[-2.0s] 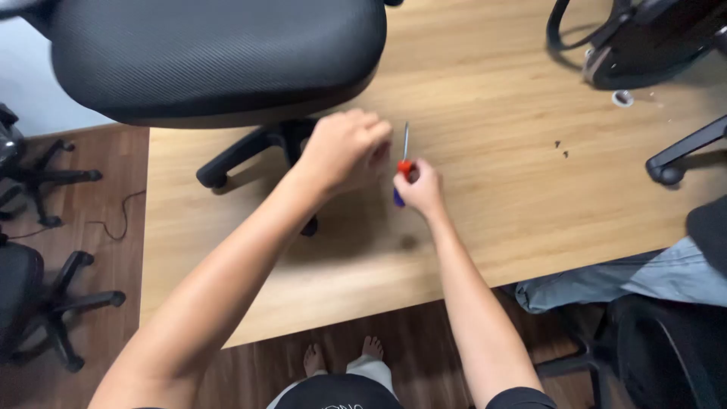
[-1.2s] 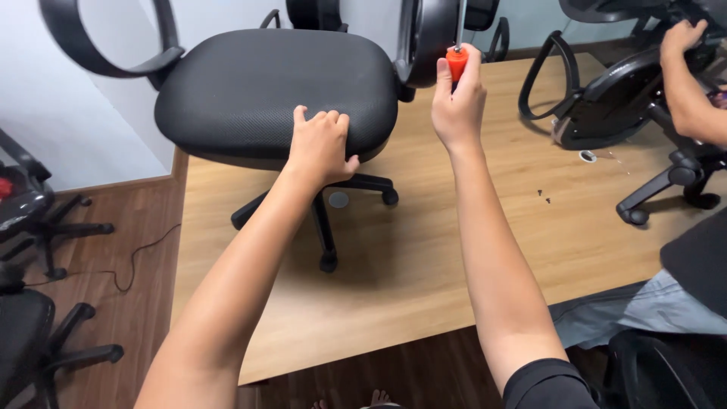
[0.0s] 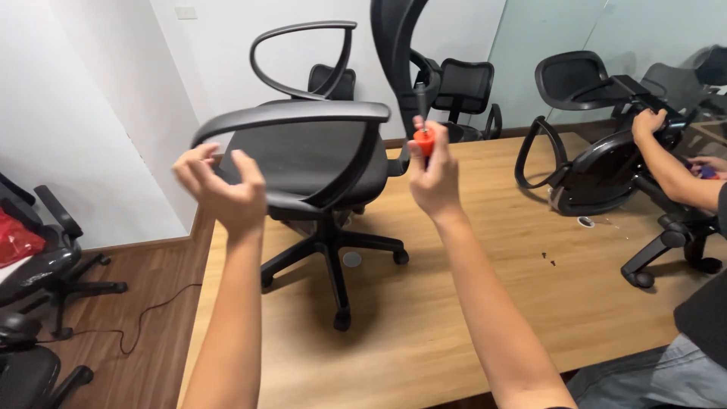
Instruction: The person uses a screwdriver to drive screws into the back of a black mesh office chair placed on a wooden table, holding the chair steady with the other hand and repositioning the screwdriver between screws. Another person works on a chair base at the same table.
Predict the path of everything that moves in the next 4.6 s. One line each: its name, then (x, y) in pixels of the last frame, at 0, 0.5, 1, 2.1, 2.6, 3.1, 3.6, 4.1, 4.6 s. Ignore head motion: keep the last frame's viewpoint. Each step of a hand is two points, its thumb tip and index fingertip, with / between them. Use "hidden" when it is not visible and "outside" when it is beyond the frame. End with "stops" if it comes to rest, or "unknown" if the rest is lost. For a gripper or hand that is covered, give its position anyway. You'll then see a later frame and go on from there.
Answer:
orange and blue screwdriver: (424, 140) (441, 138) (421, 130) (366, 118) (356, 115) (362, 112) (340, 131) (250, 213) (264, 293)
black mesh office chair: (318, 148) (320, 141) (326, 140) (316, 136) (316, 138) (316, 133) (307, 137) (280, 179) (280, 179)
black rectangular plastic cover: hidden hidden hidden hidden hidden (331, 139) (281, 154) (180, 250) (224, 311)
left hand: (233, 152)/(218, 148) (364, 141)/(348, 124) (358, 122)/(351, 108) (340, 136)/(330, 118) (330, 135)/(320, 123) (329, 155)/(322, 141) (278, 151)/(270, 150) (187, 201)/(180, 209) (217, 285)/(210, 284)
right hand: (411, 139)/(424, 124) (423, 132)/(429, 130) (406, 125)/(414, 119) (348, 123)/(362, 123) (338, 120)/(353, 118) (342, 117)/(357, 114) (320, 133)/(327, 114) (234, 238)/(234, 205) (257, 307)/(252, 289)

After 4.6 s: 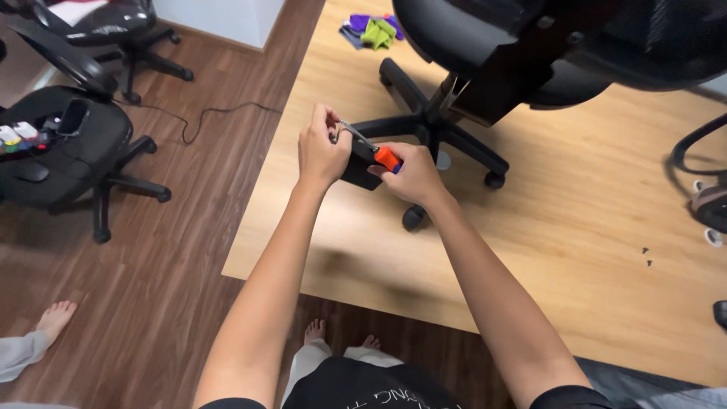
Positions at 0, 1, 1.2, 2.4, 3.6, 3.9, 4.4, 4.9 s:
orange and blue screwdriver: (386, 158) (372, 174) (376, 164) (627, 81) outside outside outside outside
black mesh office chair: (523, 45) (523, 45) (523, 45) (634, 0) (645, 18) (641, 18) (643, 21) (655, 16)
black rectangular plastic cover: (361, 166) (353, 198) (353, 192) (381, 226) stops
left hand: (343, 125)/(335, 120) (339, 219)/(346, 186) (342, 218)/(347, 172) outside (701, 13)/outside (701, 9)/outside (711, 14)/outside (721, 29)/outside
right hand: (373, 171)/(375, 147) (362, 180)/(368, 172) (365, 169)/(372, 165) (612, 62)/(617, 67) outside outside outside outside

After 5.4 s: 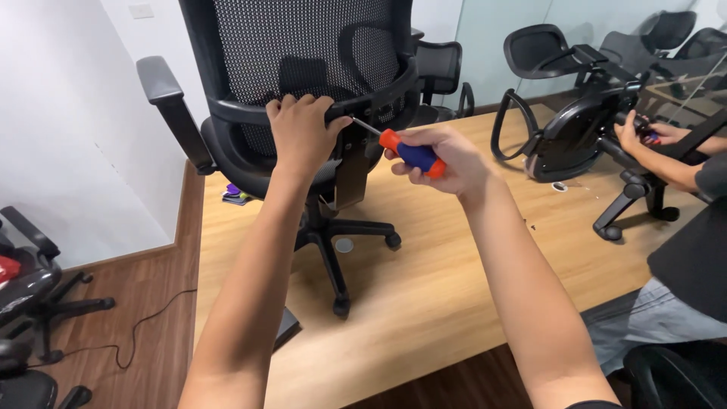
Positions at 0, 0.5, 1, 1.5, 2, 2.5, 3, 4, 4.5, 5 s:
orange and blue screwdriver: (392, 141) (395, 145) (393, 145) (395, 141) (392, 144) (391, 144) (394, 140) (397, 155) (394, 144) (387, 136)
black mesh office chair: (312, 127) (311, 126) (312, 126) (310, 122) (312, 124) (314, 123) (313, 125) (301, 145) (311, 131) (317, 126)
left hand: (347, 119)/(329, 110) (351, 122)/(331, 116) (351, 122)/(331, 115) (350, 122)/(330, 116) (350, 123)/(331, 117) (351, 124)/(331, 118) (353, 125)/(332, 118) (337, 128)/(339, 129) (333, 134)/(334, 128) (362, 136)/(378, 120)
right hand: (406, 133)/(391, 141) (405, 136)/(392, 141) (402, 142)/(388, 146) (402, 133)/(395, 144) (387, 142)/(391, 162) (389, 145)/(397, 166) (399, 152)/(397, 159) (398, 167)/(411, 168) (403, 154)/(411, 157) (406, 142)/(394, 119)

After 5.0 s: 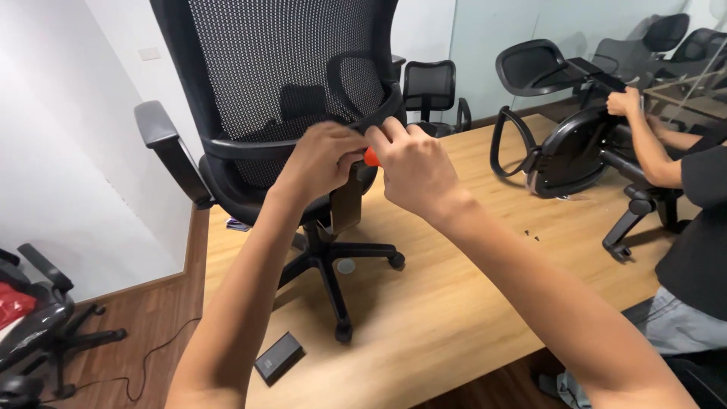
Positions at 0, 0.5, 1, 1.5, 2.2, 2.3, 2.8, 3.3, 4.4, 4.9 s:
orange and blue screwdriver: (371, 157) (372, 164) (369, 170) (367, 169) (369, 172) (371, 173) (375, 172) stops
left hand: (349, 158)/(363, 142) (340, 159)/(358, 150) (343, 160)/(360, 152) (346, 160)/(360, 153) (345, 164)/(363, 153) (344, 163)/(360, 154) (349, 165)/(360, 154) (351, 159)/(356, 149) (353, 165)/(359, 153) (351, 162)/(358, 158)
right hand: (390, 162)/(377, 140) (374, 179)/(402, 160) (392, 195)/(382, 188) (385, 193)/(380, 192) (398, 197)/(384, 202) (400, 202)/(385, 194) (408, 194)/(401, 201) (395, 198)/(399, 186) (405, 195)/(405, 180) (391, 205)/(410, 174)

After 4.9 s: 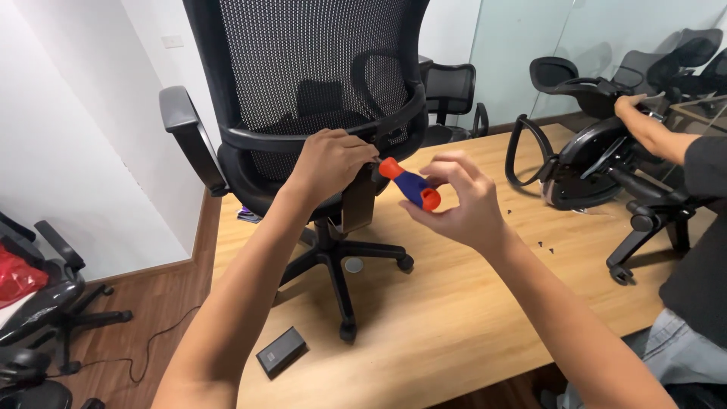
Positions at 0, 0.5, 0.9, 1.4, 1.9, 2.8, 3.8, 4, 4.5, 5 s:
left hand: (365, 157)/(373, 153) (366, 158)/(377, 152) (372, 160)/(376, 155) (371, 159)/(377, 152) (348, 150)/(357, 134) (360, 151)/(356, 144) stops
right hand: (403, 202)/(426, 172) (423, 191)/(411, 184) (408, 199)/(423, 182) (408, 205)/(432, 176) (421, 192)/(420, 188) (430, 191)/(423, 181) (413, 195)/(418, 177) (408, 187)/(409, 164) (409, 194)/(409, 159) (419, 180)/(422, 148)

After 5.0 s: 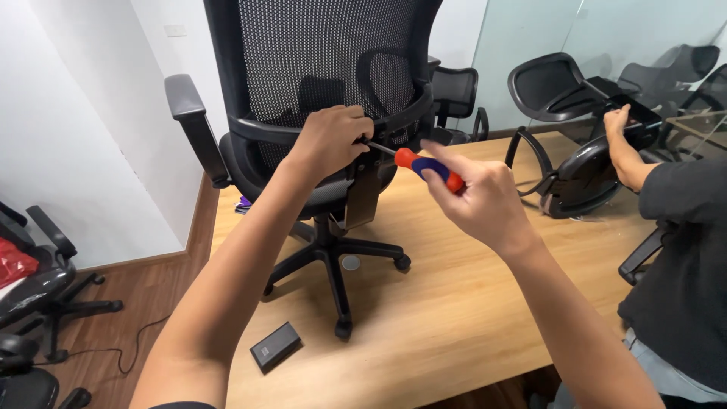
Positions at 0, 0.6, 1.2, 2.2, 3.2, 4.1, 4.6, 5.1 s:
orange and blue screwdriver: (407, 158) (400, 160) (401, 156) (402, 158) (403, 158) (423, 158) (416, 161) (405, 161)
left hand: (365, 144)/(365, 138) (369, 146)/(364, 137) (355, 144)/(369, 136) (351, 145)/(367, 134) (357, 145)/(367, 136) (365, 149)/(369, 141) (359, 151)/(368, 136) (364, 145)/(369, 138)
right hand: (425, 174)/(430, 142) (428, 195)/(415, 171) (417, 187)/(428, 151) (420, 188)/(411, 167) (420, 188)/(427, 157) (433, 181)/(454, 151) (429, 185)/(450, 155) (416, 187)/(435, 160)

